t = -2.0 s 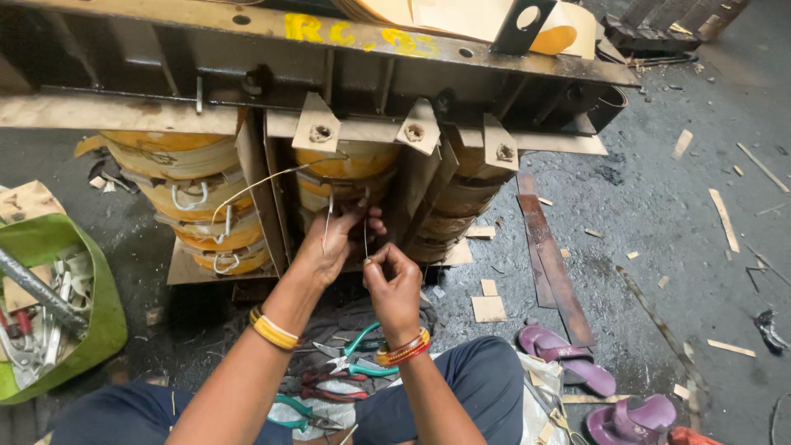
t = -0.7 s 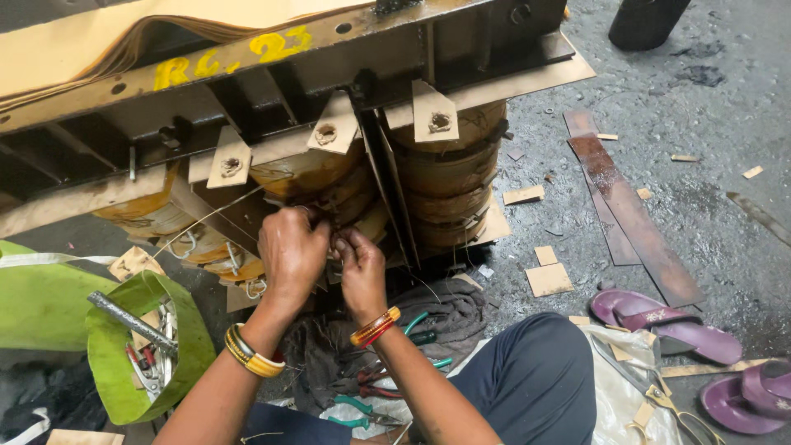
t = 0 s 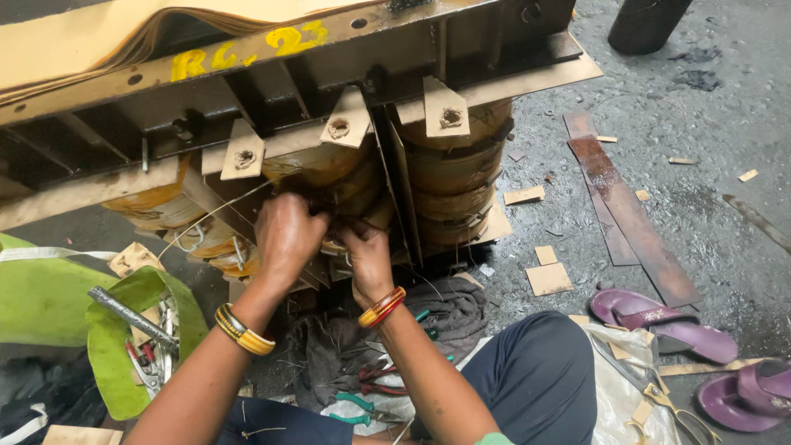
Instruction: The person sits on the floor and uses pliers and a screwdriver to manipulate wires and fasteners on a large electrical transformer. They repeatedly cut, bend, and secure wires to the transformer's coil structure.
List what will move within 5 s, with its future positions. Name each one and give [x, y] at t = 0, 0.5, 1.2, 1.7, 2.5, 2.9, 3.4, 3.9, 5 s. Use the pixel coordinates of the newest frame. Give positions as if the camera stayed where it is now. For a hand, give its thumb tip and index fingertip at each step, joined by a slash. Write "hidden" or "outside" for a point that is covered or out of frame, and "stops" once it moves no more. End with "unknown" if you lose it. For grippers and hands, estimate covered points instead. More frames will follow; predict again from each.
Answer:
thin coil lead wire: [334, 225] [336, 219] [337, 214] [337, 211] [338, 215] [342, 217] [352, 225] [347, 233] [339, 223]
left hand: [319, 215]/[305, 221] [297, 240]/[316, 223] [311, 218]/[320, 211] [311, 215]/[317, 207] [326, 216]/[320, 201] stops
right hand: [340, 228]/[331, 224] [341, 224]/[335, 220] [344, 219]/[335, 223] [341, 221]/[336, 223] [340, 227]/[345, 222] [348, 222]/[342, 230] [365, 228]/[356, 227] [349, 231]/[349, 218] [343, 222]/[335, 219]

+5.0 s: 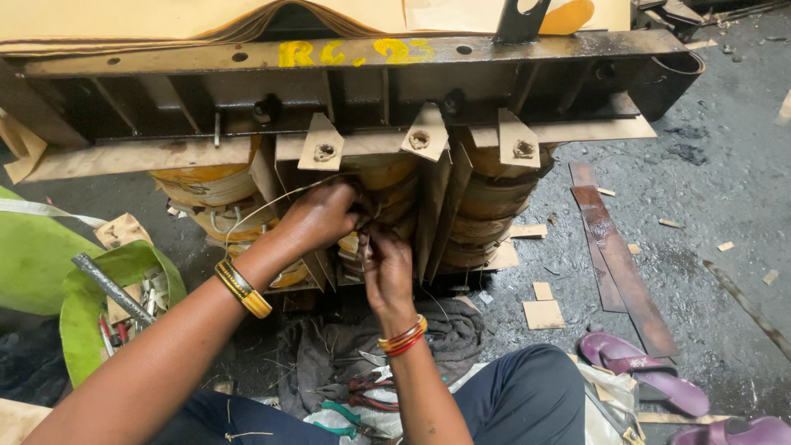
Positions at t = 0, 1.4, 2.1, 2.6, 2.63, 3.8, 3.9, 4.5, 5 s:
thin coil lead wire: [368, 229] [363, 234] [364, 246] [368, 246] [367, 245] [364, 249] [361, 247] hidden hidden
left hand: [354, 218]/[345, 203] [355, 218]/[354, 203] [353, 217]/[354, 200] [353, 218]/[354, 202] [354, 218]/[354, 202] [354, 222]/[355, 204] [356, 222]/[356, 209] [367, 218]/[365, 205] [369, 214]/[365, 217]
right hand: [376, 228]/[368, 224] [369, 243]/[369, 236] [386, 246]/[391, 229] [386, 242]/[394, 233] [381, 244]/[389, 233] [369, 252]/[377, 238] [376, 242]/[386, 232] [378, 238]/[383, 231] [401, 394]/[393, 345]

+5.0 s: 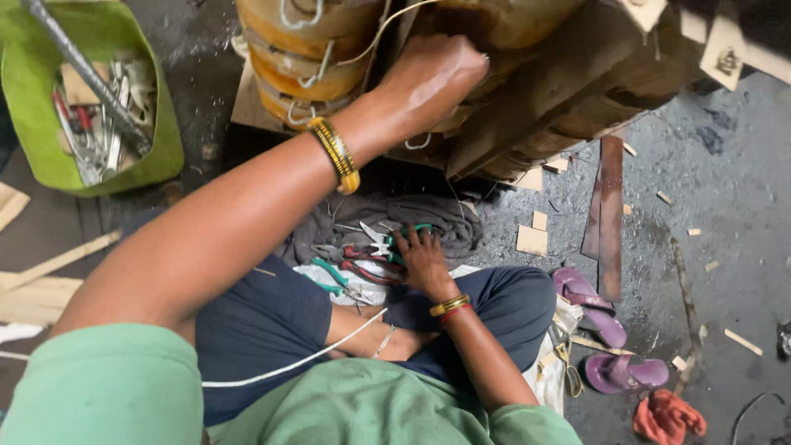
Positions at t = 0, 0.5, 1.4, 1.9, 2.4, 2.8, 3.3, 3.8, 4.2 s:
teal-handled cutting pliers: [391, 245] [419, 209] [444, 140] [446, 149] [426, 234] [425, 223] [459, 225] stops
left hand: [469, 75]/[464, 77] [462, 87]/[455, 78] [455, 88]/[449, 84] [452, 89]/[448, 88] [437, 80]/[444, 73] [409, 137]/[417, 113] [360, 225]/[363, 218] [512, 156]/[505, 159] [480, 168]/[479, 175]
right hand: [386, 272]/[394, 226] [395, 218]/[399, 217] [416, 134]/[408, 126] [419, 146]/[407, 153] [407, 235]/[403, 240] [405, 236]/[418, 230] [383, 264]/[382, 266] [417, 275]/[414, 256] [502, 299]/[504, 281]

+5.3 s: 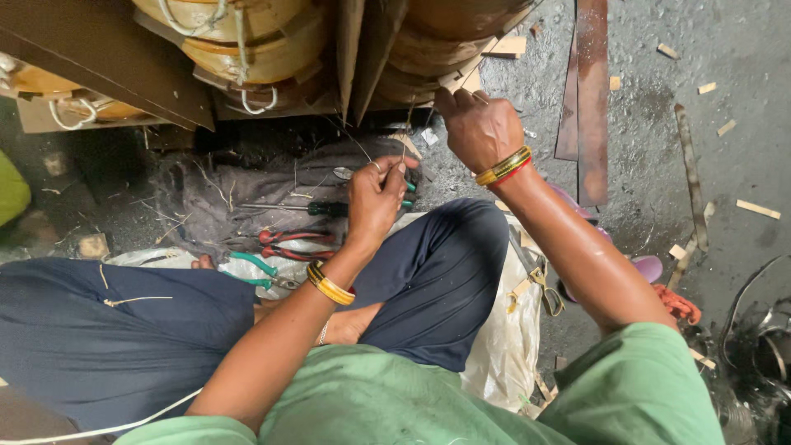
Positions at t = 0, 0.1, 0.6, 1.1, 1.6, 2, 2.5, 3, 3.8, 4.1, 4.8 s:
flat metal scraping blade: [427, 142] [423, 134] [433, 134] [428, 150] [476, 190] [496, 165] [452, 128] [487, 144] [456, 106] [449, 111] [448, 136]
thin coil lead wire: [407, 133] [411, 135] [410, 145] [409, 147] [403, 143] [406, 149] [419, 156] stops
thin coil lead wire: hidden hidden hidden hidden [467, 124] [467, 124] [467, 124] [457, 137] [447, 113] [442, 115] [452, 129]
left hand: [402, 170]/[414, 170] [404, 168]/[415, 170] [405, 173]/[417, 177] [402, 180]/[412, 186] [385, 206]/[391, 197] [391, 197]/[397, 213] [437, 204]/[441, 188] [442, 120]/[445, 122] [434, 126]/[436, 108] [432, 133]/[435, 121] [434, 159]/[441, 162]
right hand: [457, 127]/[446, 113] [452, 148]/[437, 134] [456, 153]/[445, 137] [449, 170]/[442, 154] [483, 210]/[485, 205] [500, 186]/[510, 190] [427, 144]/[430, 139] [453, 160]/[450, 166] [481, 124]/[475, 113] [484, 131]/[477, 119] [481, 148]/[471, 136]

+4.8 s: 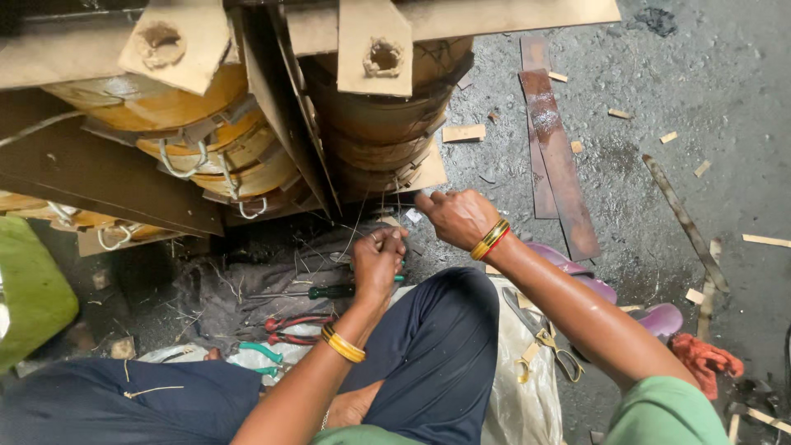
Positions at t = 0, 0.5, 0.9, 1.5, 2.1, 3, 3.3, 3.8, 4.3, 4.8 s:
teal-handled cutting pliers: [390, 261] [390, 261] [390, 261] [390, 261] [390, 261] [357, 285] [349, 292] [338, 289] [333, 331] [316, 337]
flat metal scraping blade: [403, 205] [404, 234] [401, 224] [438, 234] hidden hidden hidden hidden hidden hidden
thin coil lead wire: [358, 220] [358, 220] [358, 220] [368, 221] [350, 220] [370, 206] [362, 220] [359, 211] hidden hidden
thin coil lead wire: [397, 200] [392, 228] [387, 224] [383, 213] [362, 199] [374, 206] [374, 210] [366, 206] hidden hidden
left hand: [395, 226]/[403, 227] [387, 264]/[395, 267] [379, 271]/[387, 272] [388, 249]/[399, 252] [240, 258]/[243, 246] [372, 238]/[387, 237] [353, 243]/[353, 251] [356, 268]/[349, 256] [288, 390]/[290, 380] [301, 428]/[306, 421]
right hand: [432, 210]/[422, 202] [433, 241]/[420, 229] [425, 241]/[414, 230] [449, 247]/[455, 250] [348, 308]/[342, 297] [363, 264]/[366, 265] [369, 282]/[381, 288] [366, 268]/[372, 263] [376, 309]/[370, 299] [360, 311]/[353, 304]

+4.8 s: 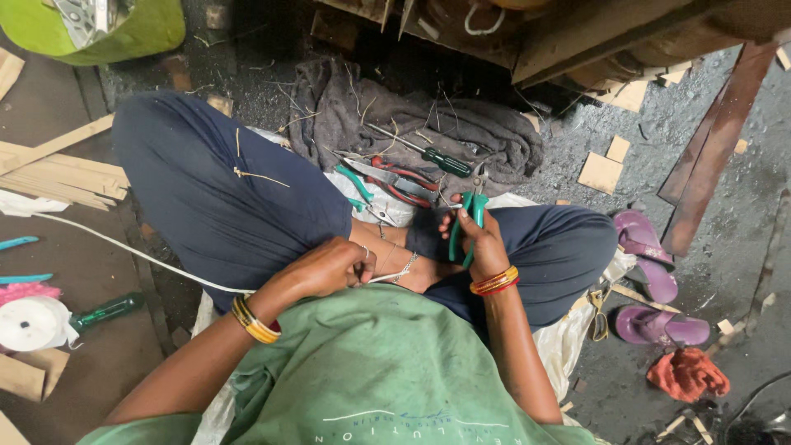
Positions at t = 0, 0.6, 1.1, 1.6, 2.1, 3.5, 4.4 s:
teal-handled cutting pliers: [470, 216] [432, 208] [433, 195] [420, 203] [384, 215] [436, 210] [436, 210]
long white insulating sleeve: [365, 281] [367, 198] [362, 197] [340, 175] [336, 170] hidden hidden
short white sleeve piece: hidden hidden hidden hidden hidden [586, 178] [561, 192]
thin coil lead wire: hidden hidden hidden hidden hidden [650, 102] [610, 129]
left hand: [355, 283]/[362, 280] [394, 177]/[410, 162] [399, 175]/[417, 160] [378, 155]/[396, 128] [372, 143]/[390, 113] [612, 106]/[587, 107] [610, 106]/[598, 114]
right hand: [461, 209]/[451, 199] [422, 223]/[416, 211] [422, 208]/[426, 190] [406, 216]/[410, 200] [368, 230]/[370, 206] [595, 176]/[605, 157] [570, 180]/[565, 169]

